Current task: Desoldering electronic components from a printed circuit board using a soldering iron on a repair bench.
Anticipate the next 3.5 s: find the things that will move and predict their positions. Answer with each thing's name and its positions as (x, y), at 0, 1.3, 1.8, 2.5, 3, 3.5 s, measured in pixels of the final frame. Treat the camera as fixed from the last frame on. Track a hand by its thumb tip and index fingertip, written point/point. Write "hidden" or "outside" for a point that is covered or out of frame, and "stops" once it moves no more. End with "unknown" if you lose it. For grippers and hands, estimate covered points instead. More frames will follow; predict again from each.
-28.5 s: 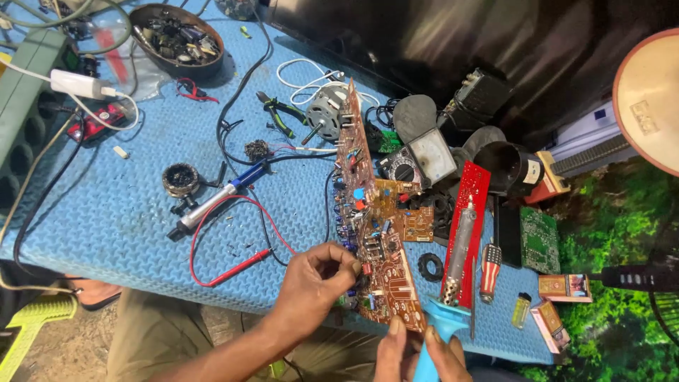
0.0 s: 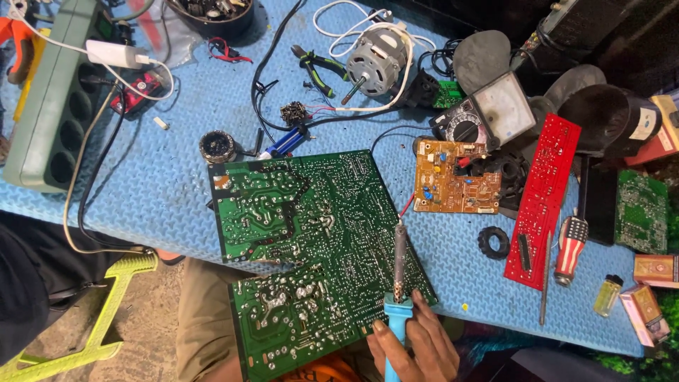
large green and brown circuit board: (313, 255) (328, 251) (385, 218) (429, 217) (407, 229) (410, 236)
soldering iron with blue handle: (398, 303) (427, 298) (467, 288) (477, 296) (476, 301) (473, 300)
right hand: (371, 332)/(377, 321) (398, 332)/(404, 319) (445, 314)/(441, 292) (450, 317)/(460, 323) (448, 330)/(454, 334) (447, 328)/(459, 324)

